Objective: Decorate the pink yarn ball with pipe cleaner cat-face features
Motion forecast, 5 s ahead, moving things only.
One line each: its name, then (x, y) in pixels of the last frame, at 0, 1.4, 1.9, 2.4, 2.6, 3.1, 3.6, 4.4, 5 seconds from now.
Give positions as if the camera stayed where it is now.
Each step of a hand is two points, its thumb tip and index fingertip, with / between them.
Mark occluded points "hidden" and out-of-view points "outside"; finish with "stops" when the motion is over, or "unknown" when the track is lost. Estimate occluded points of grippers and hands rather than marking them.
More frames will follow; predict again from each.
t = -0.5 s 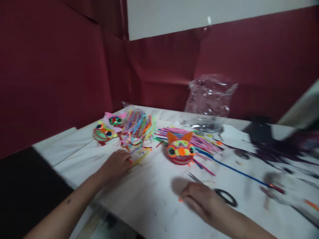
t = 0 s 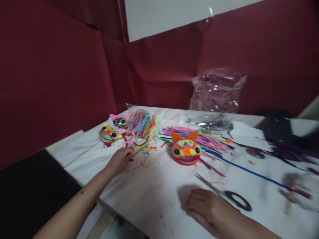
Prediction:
short cream pipe cleaner: hidden (198, 185) (199, 185) (197, 183) (195, 182) (193, 174) (195, 177) (195, 175) (197, 175)
left hand: (132, 155)/(132, 159) (199, 178)/(191, 184) (194, 185)/(195, 188) (201, 189)/(198, 192) (200, 186)/(196, 190) (194, 179)/(192, 186) (197, 181)/(193, 187) (197, 174)/(192, 181) (199, 175)/(194, 182)
right hand: (187, 211)/(189, 219) (195, 190)/(198, 196) unknown

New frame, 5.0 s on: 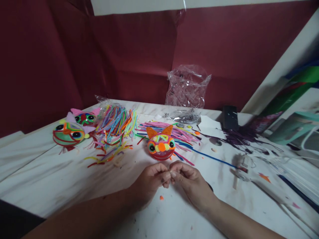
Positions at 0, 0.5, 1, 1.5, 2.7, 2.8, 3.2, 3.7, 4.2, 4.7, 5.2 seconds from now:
short cream pipe cleaner: (170, 173) (168, 180) (168, 173) (169, 175) (170, 174) (170, 176) (170, 182) (169, 174) (169, 174) (168, 175) (171, 172)
left hand: (172, 172)/(168, 180) (166, 184)/(165, 189) (167, 174)/(164, 181) (164, 175)/(165, 180) (166, 174)/(166, 180) (165, 175)/(166, 181) (165, 180)/(167, 188) (164, 175)/(165, 180) (164, 173)/(165, 178) (163, 174)/(164, 180) (167, 172)/(166, 177)
right hand: (171, 173)/(172, 178) (173, 179)/(171, 189) (169, 174)/(170, 179) (173, 173)/(173, 178) (171, 171)/(173, 178) (172, 173)/(174, 180) (175, 181)/(172, 189) (170, 173)/(172, 181) (171, 172)/(173, 179) (168, 177)/(169, 180) (171, 171)/(174, 177)

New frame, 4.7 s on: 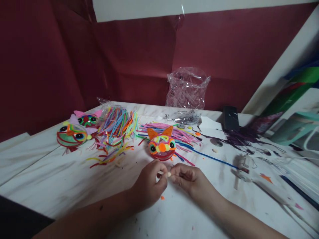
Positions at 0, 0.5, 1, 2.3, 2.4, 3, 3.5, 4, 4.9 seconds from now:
short cream pipe cleaner: (168, 175) (172, 172) (170, 182) (169, 174) (168, 170) (171, 173) (165, 183) (172, 174) (172, 173)
left hand: (164, 174)/(165, 180) (168, 172)/(167, 177) (166, 179)/(168, 185) (166, 173)/(165, 179) (166, 169)/(164, 176) (168, 172)/(167, 177) (165, 179)/(168, 186) (168, 173)/(166, 179) (169, 174)/(168, 179)
right hand: (169, 177)/(170, 180) (172, 171)/(174, 177) (174, 182)/(174, 186) (171, 177)/(171, 181) (170, 173)/(171, 176) (173, 171)/(175, 180) (176, 182)/(171, 187) (170, 174)/(173, 181) (173, 171)/(174, 180)

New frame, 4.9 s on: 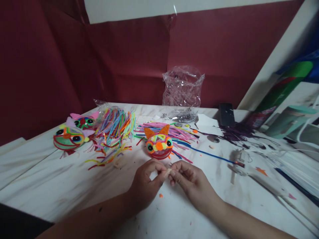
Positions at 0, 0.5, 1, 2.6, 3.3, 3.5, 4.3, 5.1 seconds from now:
short cream pipe cleaner: (168, 171) (169, 172) (169, 181) (169, 188) (164, 169) (166, 171) (168, 169) (165, 169)
left hand: (166, 172)/(165, 177) (165, 171)/(164, 176) (164, 180)/(165, 186) (164, 185)/(164, 187) (166, 169)/(164, 176) (168, 172)/(165, 177) (168, 171)/(167, 177) (165, 168)/(162, 175)
right hand: (169, 169)/(171, 177) (169, 169)/(173, 179) (170, 181)/(170, 188) (163, 184)/(171, 191) (166, 169)/(167, 176) (165, 170)/(169, 177) (167, 167)/(170, 176) (165, 169)/(166, 175)

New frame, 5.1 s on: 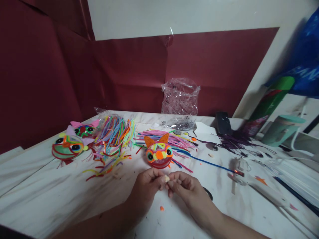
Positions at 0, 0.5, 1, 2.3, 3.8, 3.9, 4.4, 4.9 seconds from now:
orange-eared pipe cleaner cat head: (159, 153) (159, 153) (159, 153) (161, 153) (164, 157) stops
white hot glue gun: (253, 182) (253, 182) (253, 182) (247, 158) (202, 161) stops
left hand: (166, 178)/(163, 186) (169, 180)/(165, 185) (166, 183)/(162, 187) (157, 167)/(160, 171) (163, 171)/(169, 175) stops
right hand: (167, 179)/(168, 186) (167, 178)/(167, 185) (232, 145)/(231, 145) (239, 163)/(233, 172) (199, 170)/(197, 180) stops

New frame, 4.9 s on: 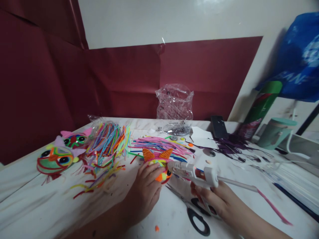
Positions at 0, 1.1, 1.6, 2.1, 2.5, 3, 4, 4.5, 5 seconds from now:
white hot glue gun: (197, 174) (202, 174) (288, 159) (265, 191) (267, 199) stops
short cream pipe cleaner: hidden hidden hidden hidden (162, 187) (160, 185) (167, 161) (166, 161) hidden
left hand: (157, 184)/(163, 190) (156, 184)/(161, 189) (155, 182)/(160, 187) (156, 181)/(159, 185) (161, 187)/(156, 193) (161, 187)/(158, 194) (155, 176)/(151, 158) stops
right hand: (196, 184)/(195, 196) (200, 181)/(202, 198) (264, 167)/(257, 161) (274, 199)/(269, 195) (179, 191)/(178, 194) (159, 187)/(162, 192) (167, 166)/(169, 167) (169, 164)/(168, 166) (168, 167)/(166, 172)

